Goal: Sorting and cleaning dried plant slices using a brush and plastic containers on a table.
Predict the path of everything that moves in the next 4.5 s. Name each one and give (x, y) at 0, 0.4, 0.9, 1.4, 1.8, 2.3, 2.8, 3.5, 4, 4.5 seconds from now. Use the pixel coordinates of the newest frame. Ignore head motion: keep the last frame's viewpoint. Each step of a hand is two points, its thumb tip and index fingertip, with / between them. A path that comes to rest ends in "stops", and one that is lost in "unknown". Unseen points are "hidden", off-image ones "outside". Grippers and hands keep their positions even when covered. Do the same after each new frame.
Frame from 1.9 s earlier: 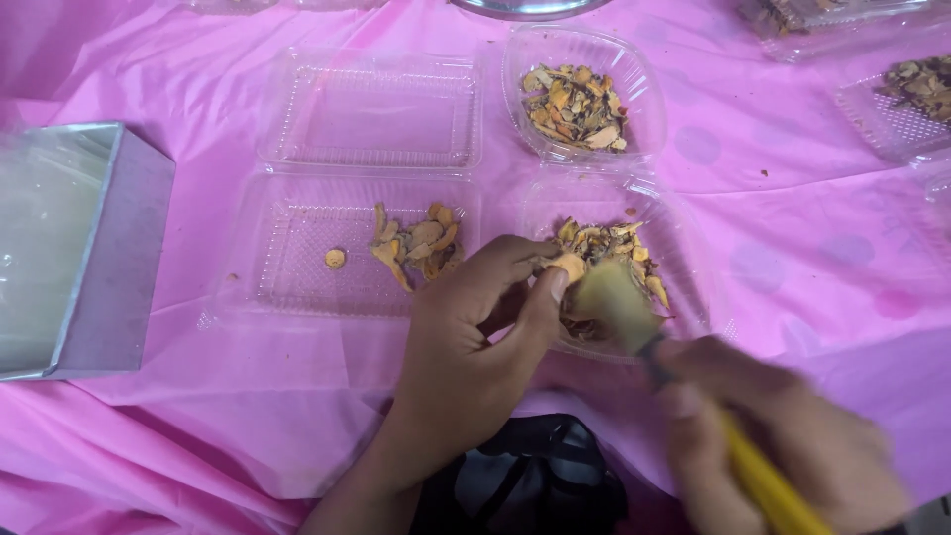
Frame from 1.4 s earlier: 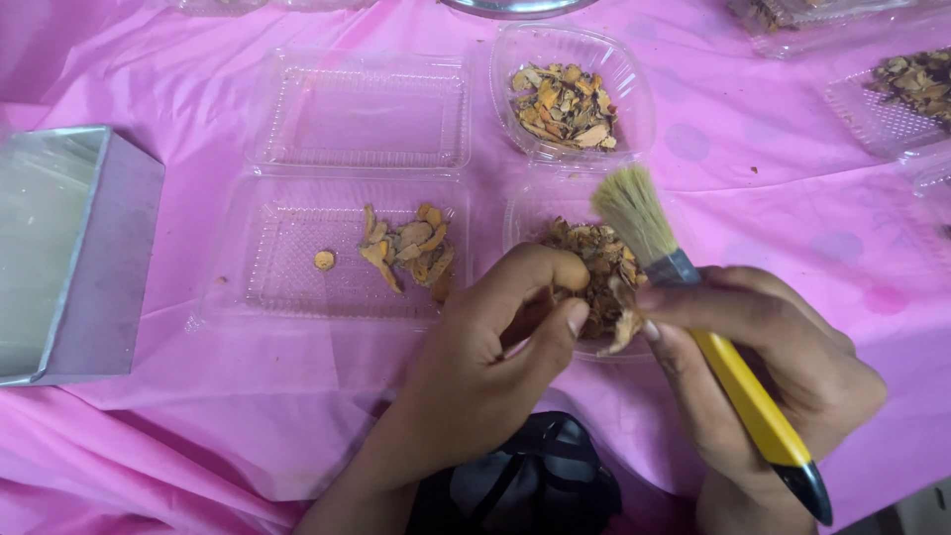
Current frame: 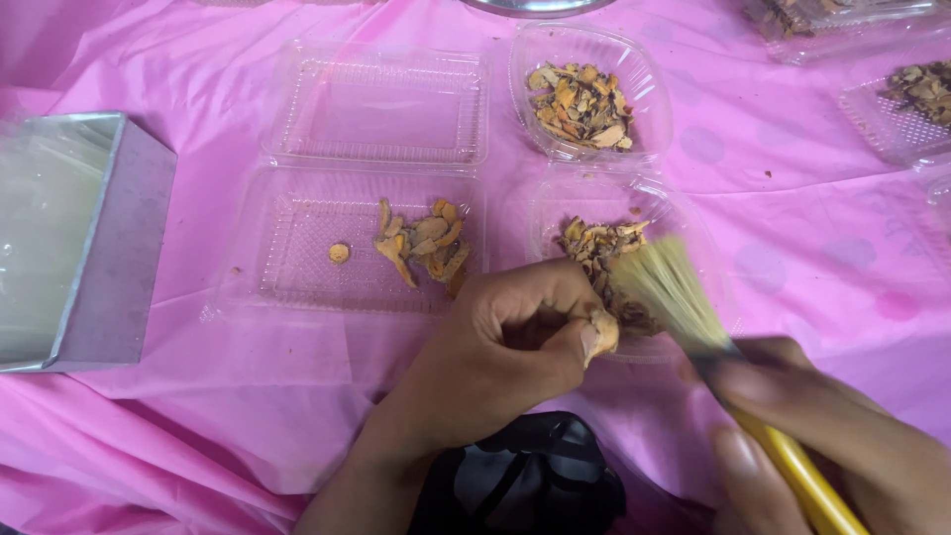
yellow-handled brush: (736, 394) (715, 420) (712, 420) (717, 426) (677, 420) hidden hidden (772, 258) (677, 253) (664, 250)
curved dried plant slice: (600, 333) (594, 320) (578, 283) (575, 283) (574, 290) (341, 252) (373, 259) (364, 252) stops
left hand: (603, 334)/(583, 357) (588, 328)/(576, 337) (564, 299)/(565, 297) (561, 301)/(564, 299) (554, 308)/(561, 311) (360, 246)/(345, 242) (428, 263)/(396, 243) (589, 323)/(582, 318) (568, 310)/(562, 336) (568, 311)/(565, 327)
right hand: (739, 398)/(704, 372) (742, 435)/(724, 374) (687, 446)/(692, 385) (687, 463)/(677, 401) (694, 425)/(669, 389) unknown

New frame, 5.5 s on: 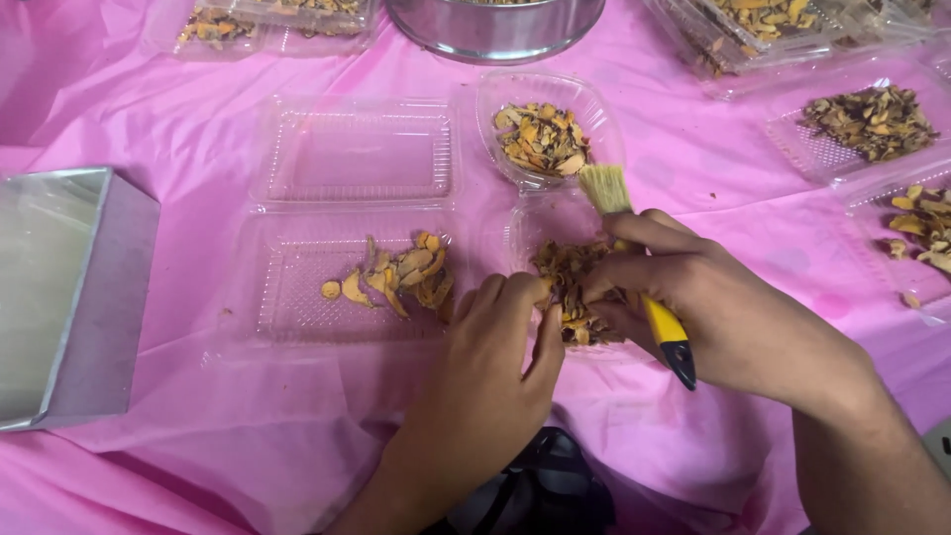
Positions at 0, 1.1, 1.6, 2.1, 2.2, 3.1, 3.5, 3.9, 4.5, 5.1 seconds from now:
yellow-handled brush: (642, 279) (703, 281) (721, 325) (641, 376) (671, 363) (657, 382) (657, 337) (674, 335) (684, 328) (695, 384)
elongated orange dried slice: hidden (605, 291) (554, 285) (538, 275) (536, 281) (529, 281) (550, 284) (589, 326) (602, 325) (541, 293)
left hand: (556, 320)/(547, 324) (572, 319)/(573, 315) (537, 329)/(527, 327) (525, 320)/(530, 315) (521, 327)/(520, 322) (514, 309)/(521, 310) (533, 316)/(538, 325) (590, 354)/(594, 369) (578, 337)/(584, 338) (525, 326)/(515, 334)
right hand: (617, 328)/(586, 324) (630, 311)/(616, 284) (679, 307)/(682, 261) (621, 374)/(613, 349) (646, 357)/(643, 335) (643, 405)/(643, 348) (548, 365)/(591, 295) (595, 362)/(604, 325) (607, 326)/(624, 304) (672, 392)/(671, 336)

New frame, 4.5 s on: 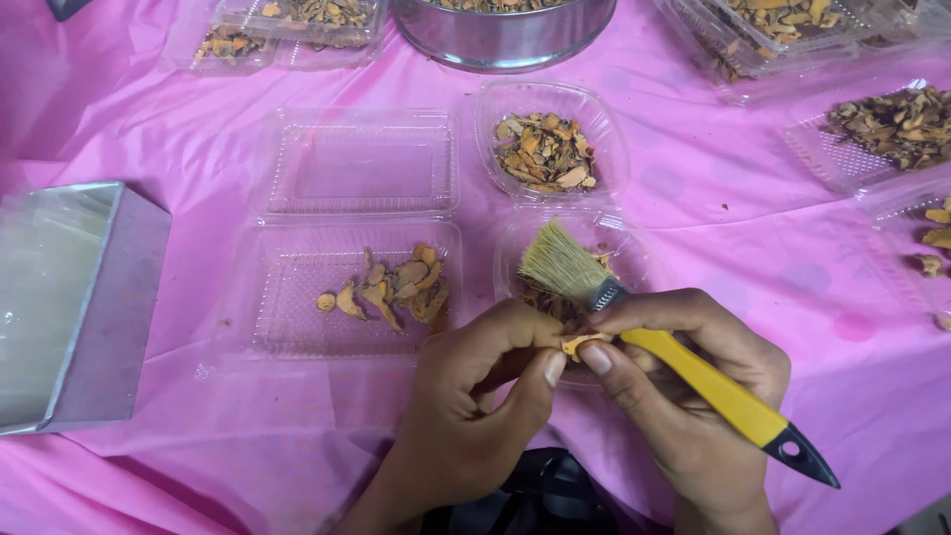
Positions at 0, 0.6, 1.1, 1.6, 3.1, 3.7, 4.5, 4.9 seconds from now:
yellow-handled brush: (669, 351) (674, 412) (638, 443) (673, 393) (649, 291) (688, 296) (677, 364) (614, 401)
elongated orange dried slice: (582, 345) (523, 310) (517, 307) (519, 314) hidden hidden hidden hidden
small orange dried slice: hidden hidden hidden hidden hidden (592, 273) (538, 302) (524, 292)
left hand: (555, 357)/(563, 358) (507, 343)/(493, 352) (506, 336)/(497, 345) (515, 350)/(495, 355) (447, 306)/(439, 288) (543, 321)/(544, 300) (531, 326)/(525, 336) (520, 322)/(518, 331)
right hand: (588, 346)/(607, 323) (650, 419)/(651, 359) (611, 431)/(593, 396) (634, 401)/(616, 362) (603, 316)/(599, 305) (613, 279)/(613, 272) (635, 344)/(655, 299) (599, 402)/(577, 372)

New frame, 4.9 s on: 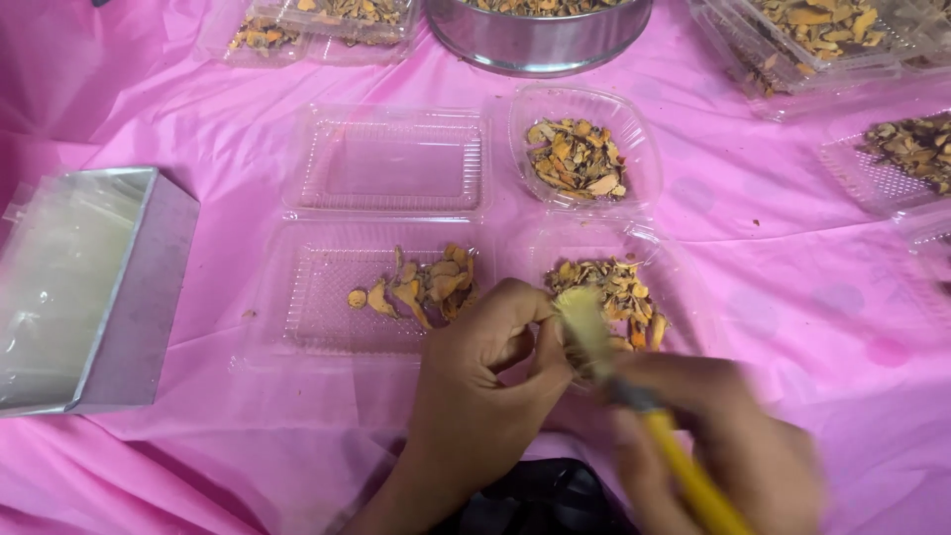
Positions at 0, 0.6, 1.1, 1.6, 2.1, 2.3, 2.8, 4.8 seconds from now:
yellow-handled brush: (651, 421) (624, 425) (649, 437) (661, 388) (698, 380) (711, 397) (657, 447) (890, 354)
small orange dried slice: (560, 303) (548, 305) (560, 322) (575, 341) (600, 357) (587, 350) (562, 322) hidden
left hand: (554, 334)/(553, 343) (542, 334)/(544, 346) (553, 330)/(551, 347) (569, 349)/(559, 373) (589, 361)/(593, 370) (574, 356)/(569, 377) (554, 334)/(560, 345) (562, 371)/(578, 348)
right hand: (635, 420)/(613, 389) (620, 425)/(612, 390) (630, 435)/(599, 410) (591, 356)/(600, 326) (617, 358)/(609, 347) (650, 368)/(675, 308) (617, 426)/(609, 415) (795, 288)/(749, 290)

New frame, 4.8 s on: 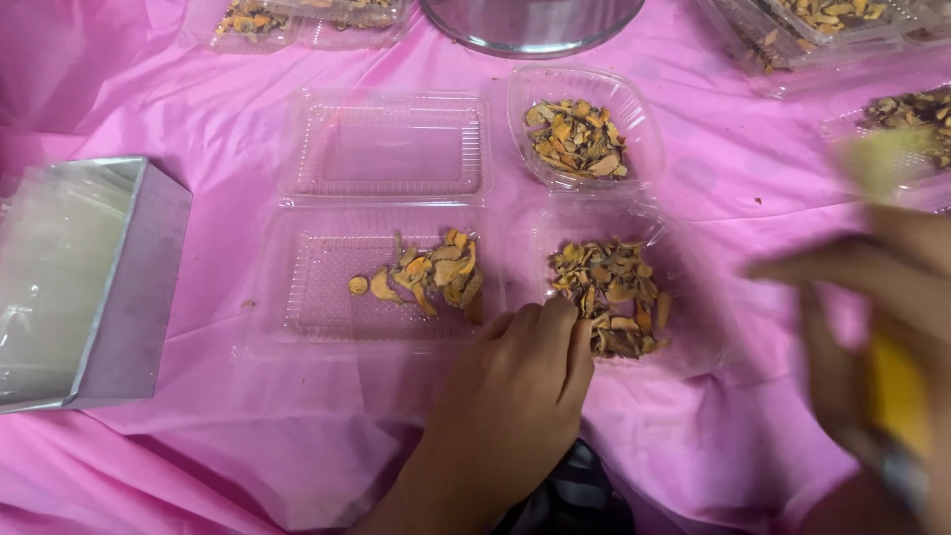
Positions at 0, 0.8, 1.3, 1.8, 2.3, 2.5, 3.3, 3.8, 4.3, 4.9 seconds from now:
yellow-handled brush: (893, 327) (709, 293) (718, 333) (704, 348) (692, 423) (711, 425) (757, 378) (729, 397) (674, 368) (716, 401)
round orange dried slice: hidden (619, 284) (602, 311) (598, 312) (586, 306) (585, 304) (582, 295) (582, 297) (582, 305) (618, 332)
left hand: (567, 353)/(582, 330) (583, 337)/(572, 349) (577, 316)/(593, 319) (576, 326)/(584, 336) (567, 342)/(565, 342) (576, 332)/(561, 348) (557, 333)/(566, 330) (560, 319)/(561, 328) (558, 326)/(556, 343) (590, 339)/(603, 347)
right hand: (798, 264)/(752, 268) (641, 299)/(617, 289) (627, 305)/(612, 293) (618, 310)/(614, 296) (639, 407)/(640, 391) (656, 407)/(671, 369) (717, 334)/(740, 319) (678, 359)/(682, 348) (587, 341)/(616, 294) (630, 340)/(615, 333)

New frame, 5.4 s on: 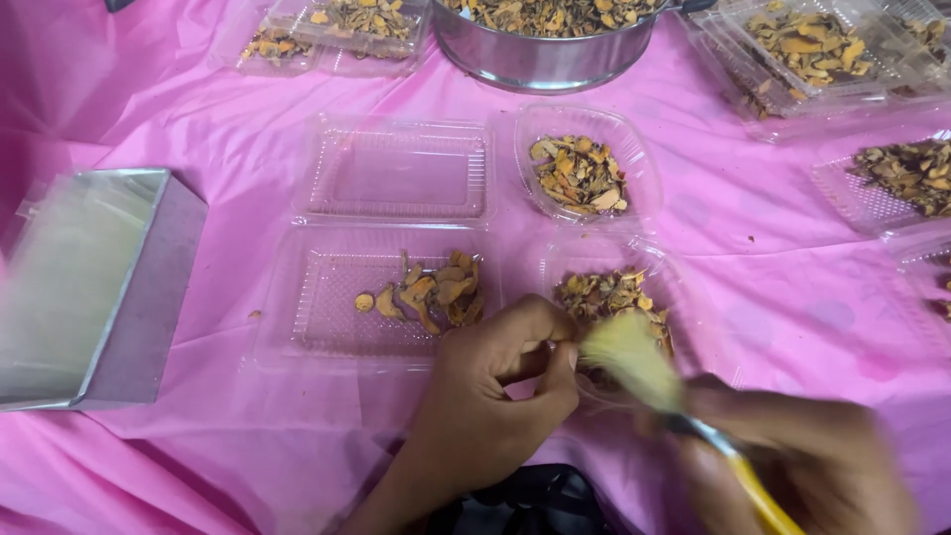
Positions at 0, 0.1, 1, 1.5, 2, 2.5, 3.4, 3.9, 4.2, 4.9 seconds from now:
yellow-handled brush: (718, 443) (729, 424) (744, 423) (787, 385) (659, 354) (700, 360) (709, 381) (700, 388) (703, 394) (732, 455)
round orange dried slice: (586, 339) (580, 335) (572, 329) (517, 324) (469, 320) (426, 316) stops
small curled dried slice: hidden hidden hidden hidden hidden (609, 346) (618, 332) (615, 346) (614, 352) (583, 327)
left hand: (571, 359)/(573, 368) (560, 364)/(564, 365) (553, 357)/(547, 365) (477, 335)/(478, 337) (484, 325)/(483, 301) (565, 352)/(560, 360) (610, 349)/(603, 365) (607, 352)/(618, 355) (597, 366)/(608, 371) (577, 342)/(574, 360)
right hand: (681, 450)/(716, 398) (680, 376)/(683, 373) (688, 363)/(684, 358) (720, 327)/(696, 313) (600, 367)/(569, 354) (619, 355)/(615, 341) (625, 346)/(628, 314) (622, 353)/(632, 345) (617, 355)/(630, 352) (697, 431)/(733, 391)

